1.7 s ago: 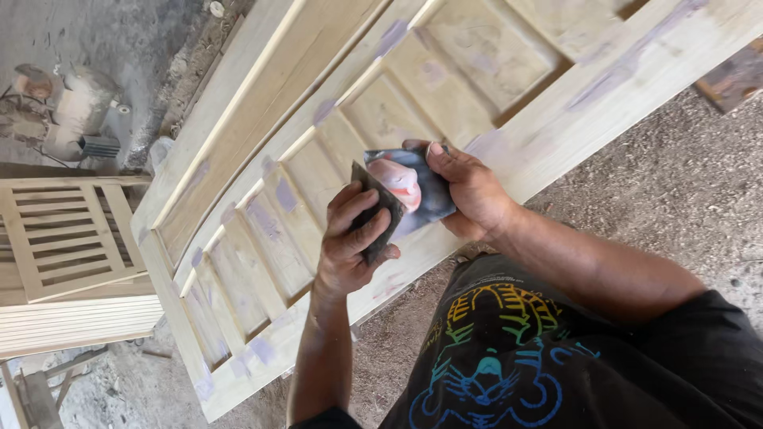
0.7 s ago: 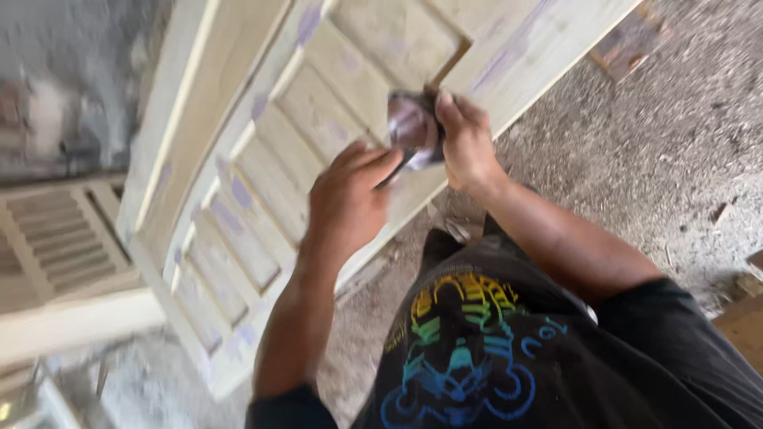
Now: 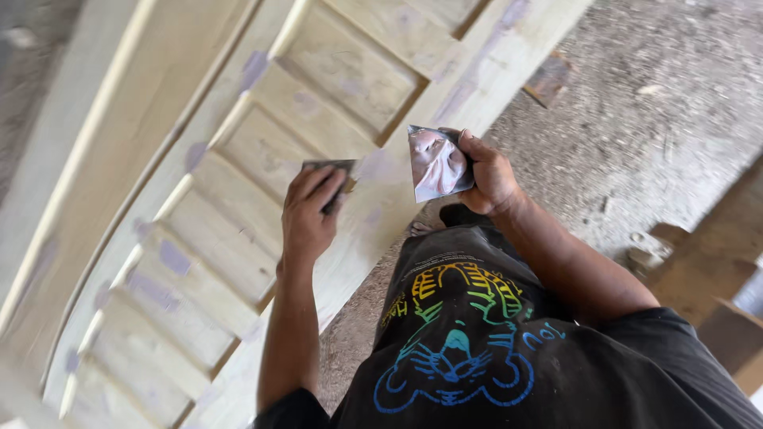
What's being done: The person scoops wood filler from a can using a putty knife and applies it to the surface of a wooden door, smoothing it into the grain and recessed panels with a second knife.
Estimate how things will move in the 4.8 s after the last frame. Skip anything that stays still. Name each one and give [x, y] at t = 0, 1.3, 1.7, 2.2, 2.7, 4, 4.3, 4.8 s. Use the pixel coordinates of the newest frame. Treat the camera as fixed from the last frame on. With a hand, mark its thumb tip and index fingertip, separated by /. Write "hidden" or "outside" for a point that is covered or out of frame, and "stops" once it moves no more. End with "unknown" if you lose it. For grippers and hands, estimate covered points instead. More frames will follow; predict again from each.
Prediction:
left hand: [336, 198]/[338, 177] [514, 89]/[508, 56] [523, 66]/[503, 33] [490, 103]/[472, 74] [472, 151]/[454, 120] outside outside outside
right hand: [465, 132]/[436, 136] outside outside outside outside outside outside outside

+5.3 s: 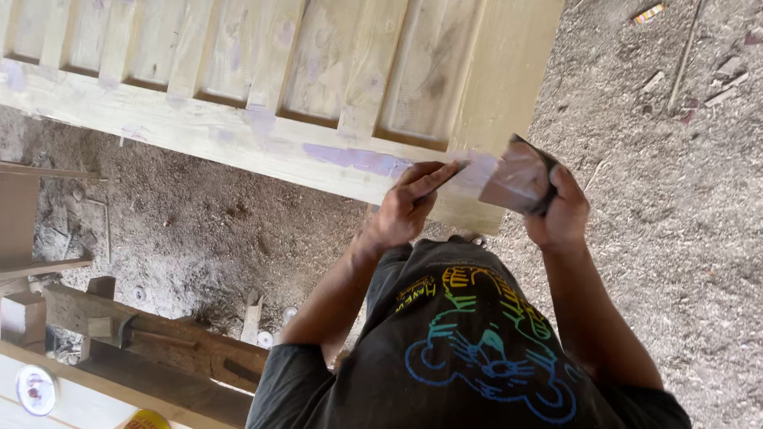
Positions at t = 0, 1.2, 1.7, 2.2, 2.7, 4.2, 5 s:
left hand: [432, 194]/[454, 169] [310, 124]/[318, 101] [279, 137]/[286, 114] [283, 140]/[297, 128] [617, 174]/[620, 165] outside outside
right hand: [556, 167]/[525, 154] [422, 83]/[398, 75] [372, 80]/[352, 78] [418, 141]/[396, 134] [682, 211]/[668, 156] outside outside

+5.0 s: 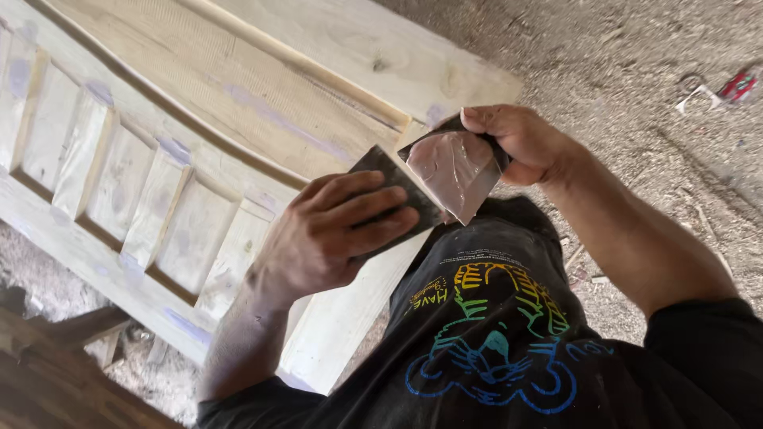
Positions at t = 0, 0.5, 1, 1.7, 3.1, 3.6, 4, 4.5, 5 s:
left hand: [391, 229]/[410, 216] [352, 160]/[372, 136] [376, 168]/[390, 137] [337, 140]/[354, 119] [315, 117]/[311, 82] [370, 161]/[373, 128] [371, 163]/[390, 137] [376, 159]/[394, 139] [390, 155]/[420, 134]
right hand: [470, 108]/[441, 136] [459, 26]/[435, 51] [518, 46]/[494, 63] [518, 47]/[491, 69] [543, 76]/[512, 91] [589, 79]/[554, 92] [579, 81]/[546, 93] [585, 85]/[550, 99] [630, 67]/[585, 82]

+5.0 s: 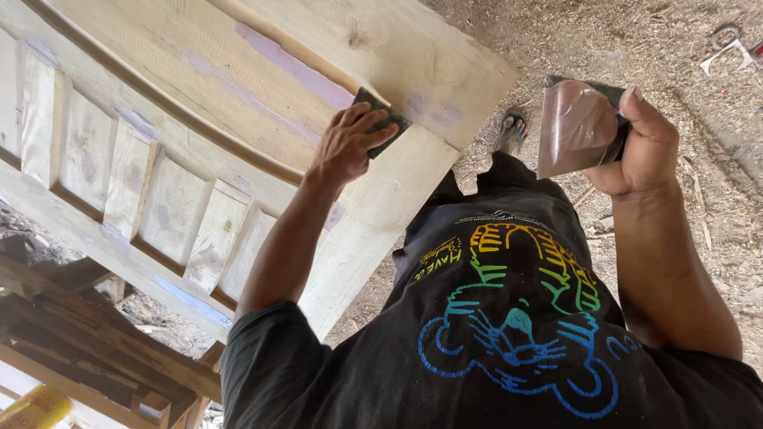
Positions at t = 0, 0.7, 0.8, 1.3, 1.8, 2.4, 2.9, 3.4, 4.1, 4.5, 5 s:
left hand: [367, 147]/[400, 126] [412, 184]/[446, 162] [410, 188]/[444, 165] [429, 188]/[470, 163] [410, 182]/[440, 162] [378, 143]/[409, 133] [334, 79]/[359, 56] [398, 86]/[419, 61] [464, 242]/[451, 220] [399, 244]/[387, 225] [306, 283]/[301, 266]
right hand: [631, 89]/[580, 97] [552, 37]/[519, 74] [539, 43]/[510, 74] [481, 57]/[488, 88] [573, 27]/[542, 69] [634, 42]/[581, 74] [659, 89]/[608, 102] [674, 69]/[611, 79] [436, 111]/[405, 137] [447, 132]/[408, 156] [437, 219]/[410, 199]

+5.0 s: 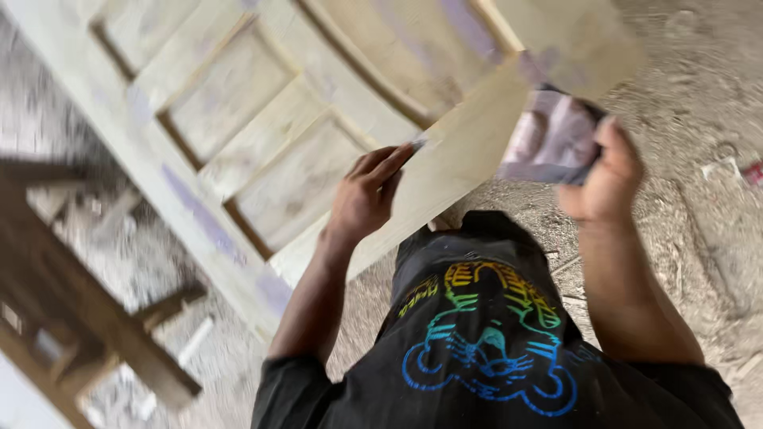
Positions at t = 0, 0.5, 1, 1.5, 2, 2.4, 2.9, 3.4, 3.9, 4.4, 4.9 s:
left hand: [403, 174]/[412, 149] [424, 172]/[455, 157] [368, 63]/[389, 50] [384, 38]/[406, 34] [417, 92]/[444, 81] [410, 94]/[436, 90] [410, 118]/[439, 105] [418, 118]/[445, 100] [446, 165]/[463, 133] [375, 296]/[349, 281] [219, 373]/[204, 358]
right hand: [613, 113]/[572, 99] [557, 99]/[529, 92] [598, 105]/[565, 92] [587, 100]/[557, 86] [586, 118]/[556, 111] [609, 117]/[577, 101] [626, 117]/[585, 102] [627, 116]/[587, 107] [537, 101]/[508, 110] [360, 208]/[338, 224] [259, 267]/[243, 272]

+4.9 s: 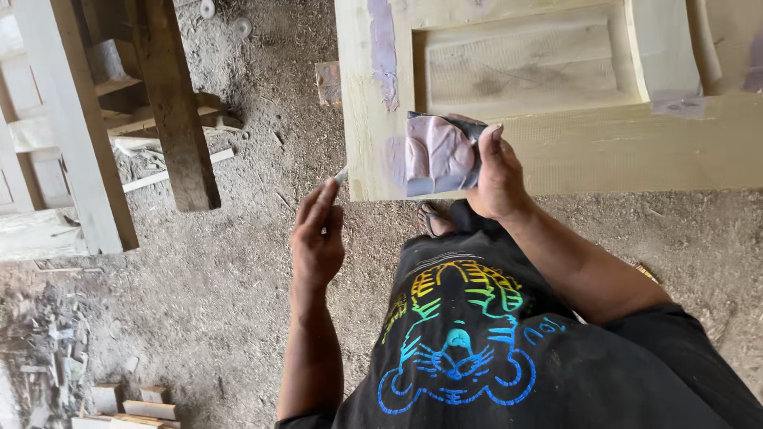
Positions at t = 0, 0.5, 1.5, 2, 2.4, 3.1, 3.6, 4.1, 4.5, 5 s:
left hand: [341, 209]/[340, 183] [239, 180]/[255, 170] outside outside outside outside outside outside outside outside
right hand: [495, 129]/[449, 124] [330, 155]/[321, 95] outside outside outside outside outside outside outside outside

